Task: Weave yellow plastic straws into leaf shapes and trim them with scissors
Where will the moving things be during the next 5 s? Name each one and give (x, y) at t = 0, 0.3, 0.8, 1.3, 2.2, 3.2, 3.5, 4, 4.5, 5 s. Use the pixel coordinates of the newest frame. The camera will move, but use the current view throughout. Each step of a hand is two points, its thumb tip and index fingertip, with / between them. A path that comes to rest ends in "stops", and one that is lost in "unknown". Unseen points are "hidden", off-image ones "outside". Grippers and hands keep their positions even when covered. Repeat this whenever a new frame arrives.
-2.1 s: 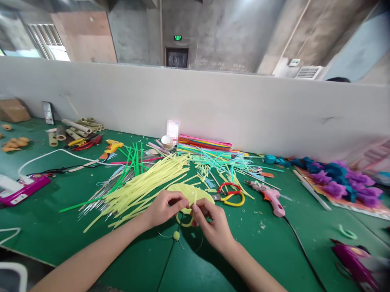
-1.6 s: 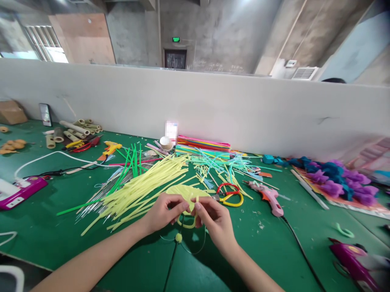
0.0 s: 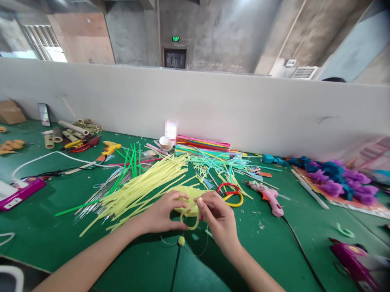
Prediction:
yellow woven leaf on wire frame with green stem: (188, 200) (189, 200) (189, 201) (188, 200) (191, 201) (189, 201) (189, 199) (189, 191) (190, 189) (194, 192)
left hand: (189, 231)/(193, 212) (192, 233)/(196, 215) (192, 233)/(195, 217) (192, 232)/(191, 223) (187, 213)/(186, 217) (190, 216)/(188, 215) (188, 212)/(187, 211) (179, 200)/(175, 202) (181, 197)/(176, 199) (159, 171)/(174, 181)
right hand: (200, 204)/(196, 207) (200, 202)/(197, 206) (203, 195)/(200, 198) (196, 195)/(194, 199) (190, 218)/(188, 221) (192, 210)/(193, 202) (201, 201)/(199, 205) (213, 192)/(210, 195) (214, 191)/(210, 192) (216, 190)/(212, 189)

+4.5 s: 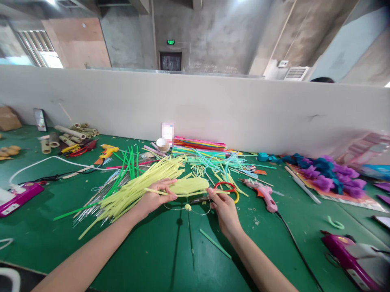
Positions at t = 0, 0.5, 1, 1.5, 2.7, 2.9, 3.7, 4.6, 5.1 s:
yellow woven leaf on wire frame with green stem: (186, 188) (190, 191) (174, 222) (176, 210) (175, 209) (176, 209) (176, 213) (169, 197) (172, 198)
left hand: (178, 197)/(173, 198) (155, 171)/(171, 181) (183, 210)/(186, 202) (182, 196)/(182, 194) (181, 196)/(181, 195) (181, 197)/(181, 195) (182, 199)/(182, 197) (169, 182)/(169, 178) (172, 184)/(172, 181)
right hand: (209, 189)/(206, 191) (211, 189)/(208, 187) (199, 199)/(196, 185) (213, 190)/(216, 178) (199, 197)/(190, 211) (204, 192)/(193, 200) (216, 187)/(215, 193) (189, 221)/(194, 224) (192, 207)/(194, 210)

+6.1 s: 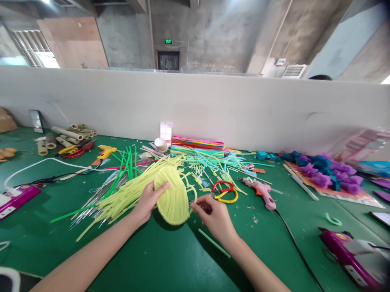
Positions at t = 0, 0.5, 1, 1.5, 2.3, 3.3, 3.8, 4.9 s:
yellow woven leaf on wire frame with green stem: (172, 197) (174, 192) (174, 193) (167, 204) (195, 183) (185, 187) (183, 184) (189, 190)
left hand: (169, 183)/(170, 178) (169, 183)/(169, 177) (169, 184)/(170, 177) (171, 185)/(174, 187) (192, 210)/(194, 204) (187, 201)/(190, 198) (182, 199)/(183, 189) (183, 197)/(188, 195)
right hand: (192, 204)/(195, 206) (197, 196)/(203, 213) (194, 203)/(198, 208) (203, 194)/(196, 199) (197, 195)/(195, 206) (193, 200)/(190, 209) (198, 197)/(194, 200) (185, 209)/(180, 211)

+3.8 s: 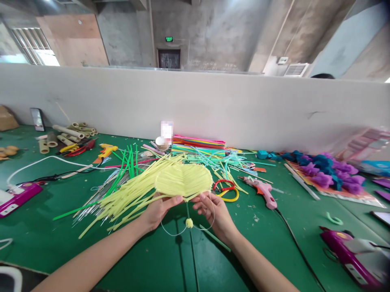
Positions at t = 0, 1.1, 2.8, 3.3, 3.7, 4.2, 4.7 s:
yellow woven leaf on wire frame with green stem: (184, 182) (190, 188) (179, 181) (179, 187) (179, 189) (169, 238) (164, 253)
left hand: (183, 198)/(185, 188) (185, 195)/(189, 193) (183, 193)/(182, 181) unknown
right hand: (200, 195)/(196, 199) (187, 207)/(181, 209) (205, 189)/(201, 195) (204, 190)/(205, 194) (206, 190)/(209, 191) (191, 207)/(192, 205) (184, 211)/(185, 208)

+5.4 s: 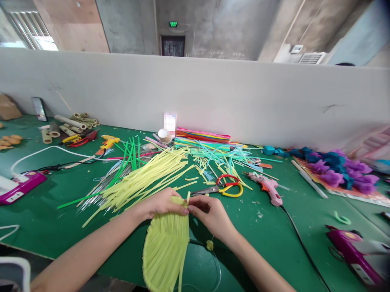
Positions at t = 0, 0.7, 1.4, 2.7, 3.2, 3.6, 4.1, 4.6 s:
yellow woven leaf on wire frame with green stem: (166, 247) (168, 246) (169, 245) (169, 233) (173, 196) (178, 192) (185, 214) (184, 213)
left hand: (190, 213)/(182, 210) (190, 212)/(184, 207) (191, 212)/(182, 207) (183, 190)/(179, 193) (163, 167)/(161, 171) (162, 167)/(160, 170) (181, 191)/(181, 193) (182, 190)/(182, 190)
right hand: (189, 207)/(184, 202) (193, 194)/(190, 210) (186, 206)/(186, 211) (200, 190)/(195, 193) (230, 177)/(234, 176) (201, 191)/(198, 192) (205, 195)/(202, 197) (204, 193)/(202, 194)

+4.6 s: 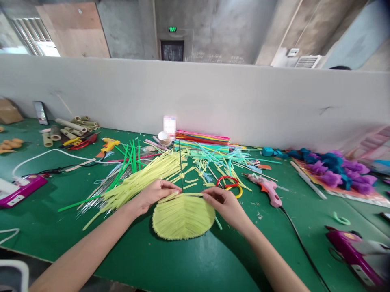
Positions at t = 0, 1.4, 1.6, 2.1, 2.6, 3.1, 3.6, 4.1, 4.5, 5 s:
yellow woven leaf on wire frame with green stem: (183, 215) (182, 198) (182, 197) (182, 197) (182, 197) (184, 198) (179, 197) stops
left hand: (181, 192)/(181, 192) (176, 190)/(186, 186) (176, 189)/(186, 184) (179, 186)/(183, 186) (177, 185)/(182, 185) (183, 191)/(185, 191) (177, 183)/(177, 184) (178, 184)/(178, 184) (179, 184)/(179, 184) (180, 185)/(181, 185)
right hand: (204, 195)/(201, 196) (203, 194)/(199, 192) (202, 195)/(201, 195) (203, 193)/(200, 193) (205, 195)/(201, 197) (202, 198)/(199, 197) (202, 199)/(191, 191) (200, 200)/(191, 192) (197, 200)/(191, 194) (196, 195)/(194, 196)

